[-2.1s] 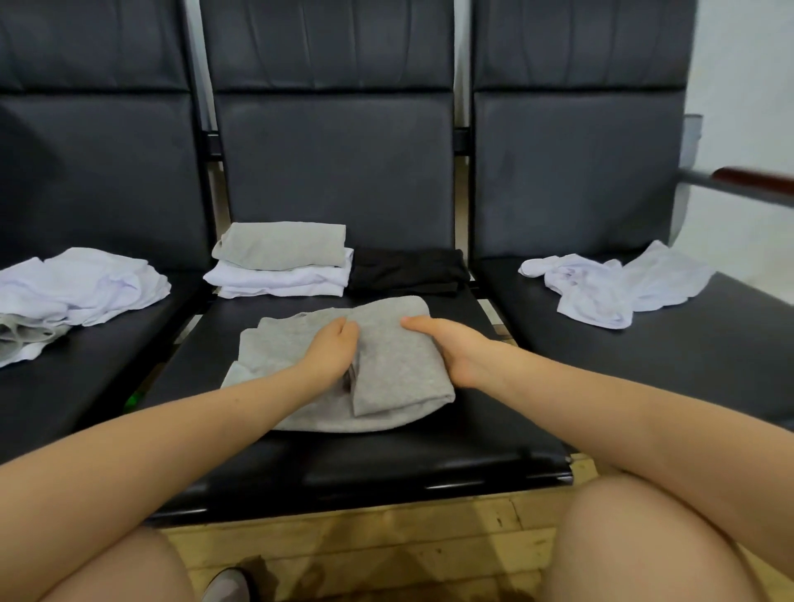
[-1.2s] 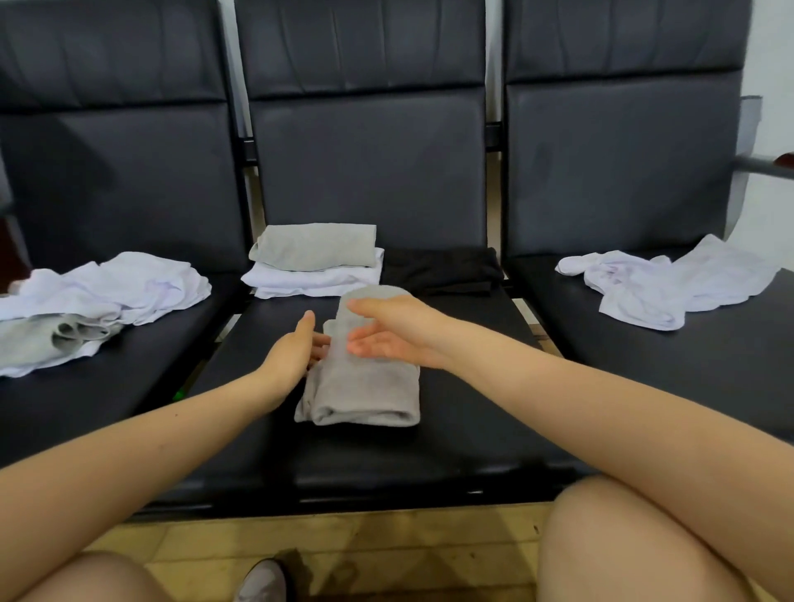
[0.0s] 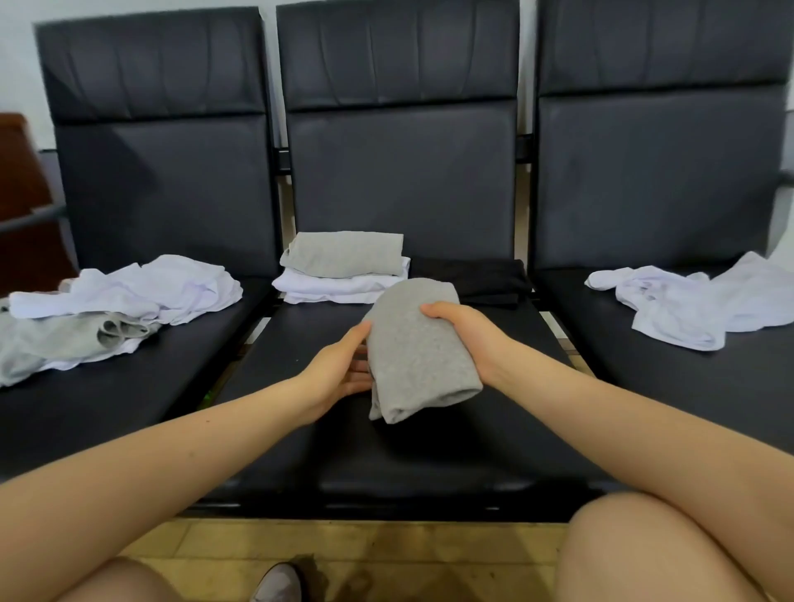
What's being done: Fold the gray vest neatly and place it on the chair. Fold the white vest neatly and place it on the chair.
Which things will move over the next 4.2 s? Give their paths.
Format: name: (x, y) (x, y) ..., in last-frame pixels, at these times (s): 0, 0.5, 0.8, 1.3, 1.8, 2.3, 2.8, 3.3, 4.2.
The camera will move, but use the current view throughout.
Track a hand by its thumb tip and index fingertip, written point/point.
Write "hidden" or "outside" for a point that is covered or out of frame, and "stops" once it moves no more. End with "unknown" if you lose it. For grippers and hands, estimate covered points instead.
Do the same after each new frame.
gray vest: (419, 351) (413, 358) (397, 324) (465, 296) (465, 266) stops
white vest: (695, 302) (695, 302) (695, 302) (695, 302) (695, 302) (695, 302) (689, 302) (602, 283) (415, 350)
left hand: (371, 320)/(384, 345) (369, 296)/(372, 294) (355, 272)/(348, 260) (415, 267)/(410, 251) (437, 278)/(418, 262) (573, 297)/(574, 294) (666, 315)/(637, 310) (570, 247)/(571, 245) (331, 291)/(342, 298)
right hand: (419, 310)/(416, 319) (422, 328)/(414, 339) (432, 342)/(423, 342) (509, 283)/(515, 287) (493, 288)/(495, 274) (679, 297)/(658, 293) (703, 308)/(731, 301) (618, 274)/(609, 288) (398, 322)/(411, 331)

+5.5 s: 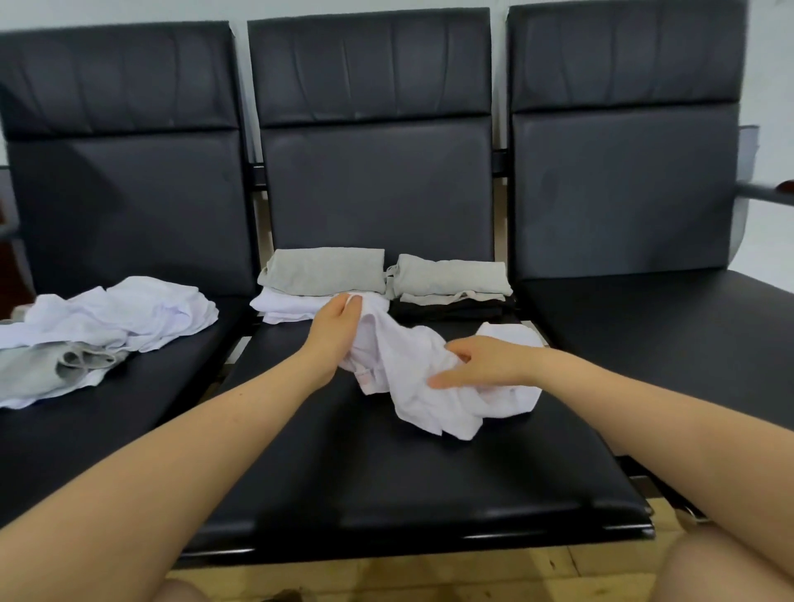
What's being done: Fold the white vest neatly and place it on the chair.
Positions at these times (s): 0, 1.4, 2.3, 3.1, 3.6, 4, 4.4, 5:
white vest: (424, 372) (423, 382) (440, 375) (417, 351) (444, 365) (419, 362) (405, 352) (429, 333)
left hand: (351, 295)/(359, 295) (389, 374)/(374, 406) (374, 345)/(370, 364) (295, 279)/(308, 280) (396, 379)/(375, 389) (328, 294)/(334, 303) (307, 313)/(309, 316) (300, 268)/(309, 270)
right hand: (425, 376)/(442, 378) (439, 339)/(442, 347) (502, 308)/(495, 321) (500, 264)/(489, 261) (470, 314)/(465, 304) (440, 307)/(437, 312) (367, 369)/(362, 348) (469, 244)/(456, 257)

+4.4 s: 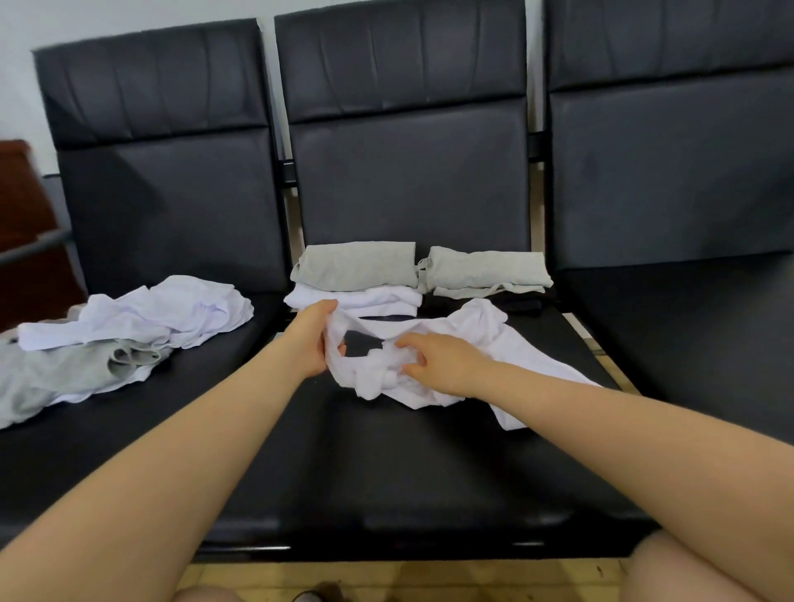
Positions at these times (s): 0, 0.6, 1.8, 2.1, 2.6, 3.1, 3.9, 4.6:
white vest: (440, 348) (468, 329) (469, 413) (476, 410) (498, 356) (490, 371) (448, 106) (436, 248)
left hand: (341, 309)/(343, 312) (334, 263)/(342, 265) (397, 417)/(396, 433) (398, 399)/(404, 415) (339, 271)/(339, 282) (325, 271)/(336, 271) outside outside
right hand: (403, 365)/(397, 344) (510, 233)/(496, 247) (527, 422)/(542, 409) (528, 440)/(592, 449) (605, 253)/(600, 272) (571, 354)/(574, 381) outside outside

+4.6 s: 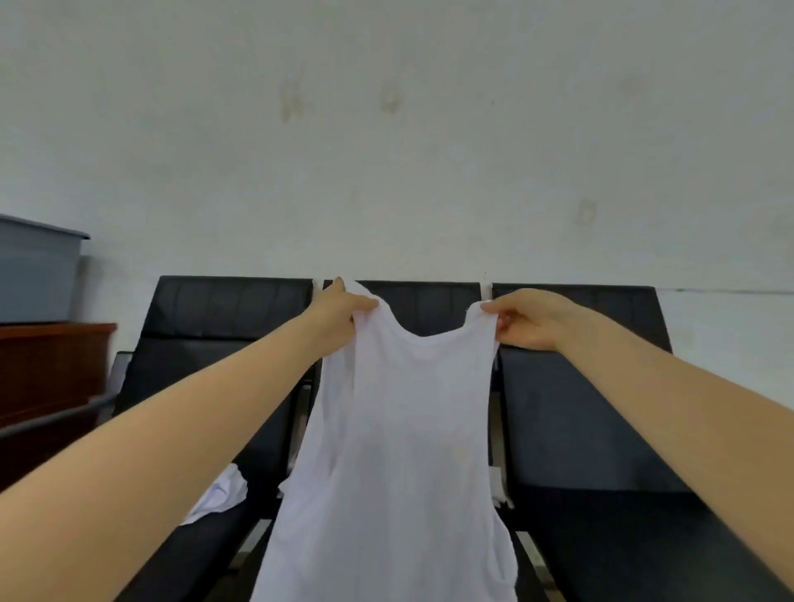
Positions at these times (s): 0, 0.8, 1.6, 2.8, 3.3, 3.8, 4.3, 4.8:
white vest: (403, 472) (404, 499) (391, 580) outside outside outside outside outside
left hand: (378, 303)/(365, 288) (353, 362)/(357, 346) (348, 457)/(344, 468) (278, 495)/(287, 483) (235, 527)/(246, 523) (247, 545)/(251, 540) (283, 576)/(279, 570) outside
right hand: (484, 312)/(476, 309) (471, 357)/(470, 338) (424, 467)/(428, 470) (475, 489)/(474, 492) (475, 509)/(479, 518) (461, 519)/(470, 530) (458, 542)/(461, 526) outside

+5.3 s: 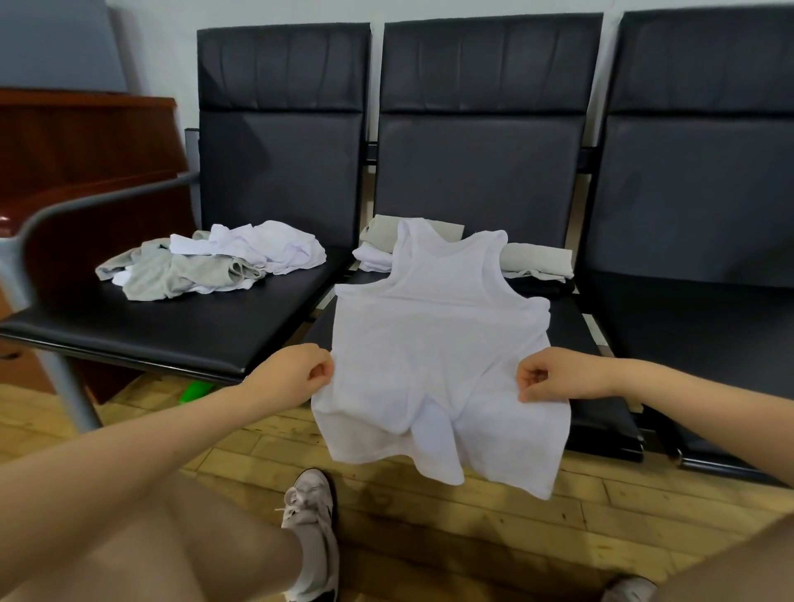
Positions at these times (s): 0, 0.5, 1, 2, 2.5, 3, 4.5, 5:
white vest: (443, 354) (434, 359) (435, 361) (439, 359) (438, 353) (436, 345) (447, 310) (439, 301)
left hand: (324, 371)/(324, 379) (246, 351)/(247, 355) (266, 347)/(263, 356) (344, 339)/(332, 342) (364, 300)/(346, 284) (359, 265)/(358, 270) (416, 218)/(400, 228) (398, 185)/(402, 196)
right hand: (517, 397)/(530, 397) (549, 399)/(567, 401) (548, 394)/(565, 400) (539, 356)/(567, 371) (519, 304)/(525, 301) (511, 301)/(532, 308) (487, 228)/(503, 240) (496, 213)/(494, 216)

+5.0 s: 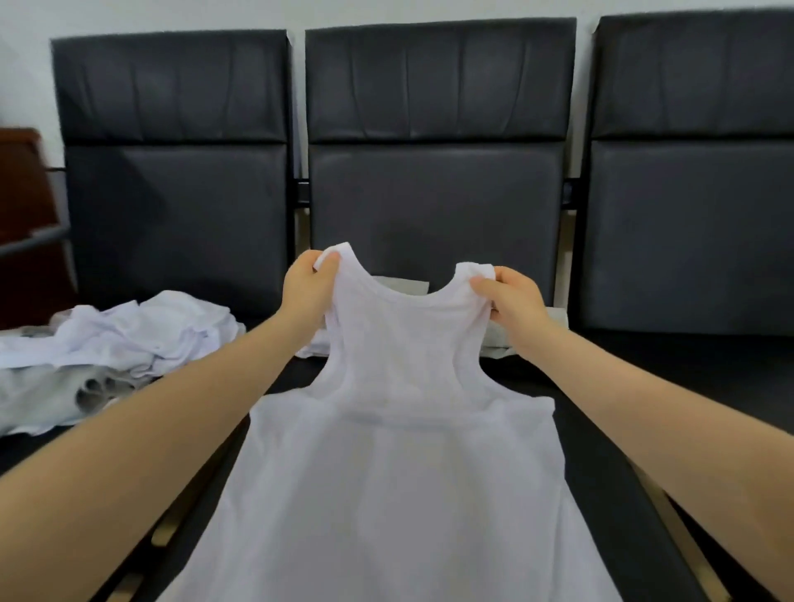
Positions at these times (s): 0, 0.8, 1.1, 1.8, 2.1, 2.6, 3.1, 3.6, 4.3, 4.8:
white vest: (403, 465) (397, 573) (396, 558) (398, 520) (405, 452) (417, 479) (417, 479) (405, 469) (407, 463) outside
left hand: (331, 252)/(339, 267) (326, 400)/(328, 403) (337, 403)/(336, 362) (320, 339)/(308, 350) (338, 298)/(329, 300) (396, 348)/(398, 325) (407, 584)/(415, 587) (397, 589)/(387, 565) (263, 535)/(261, 554) outside
right hand: (475, 284)/(470, 285) (489, 413)/(492, 410) (473, 414)/(490, 385) (478, 348)/(494, 361) (486, 304)/(493, 307) (497, 352)/(488, 354) outside (509, 563)/(505, 567) (531, 522)/(543, 546) outside

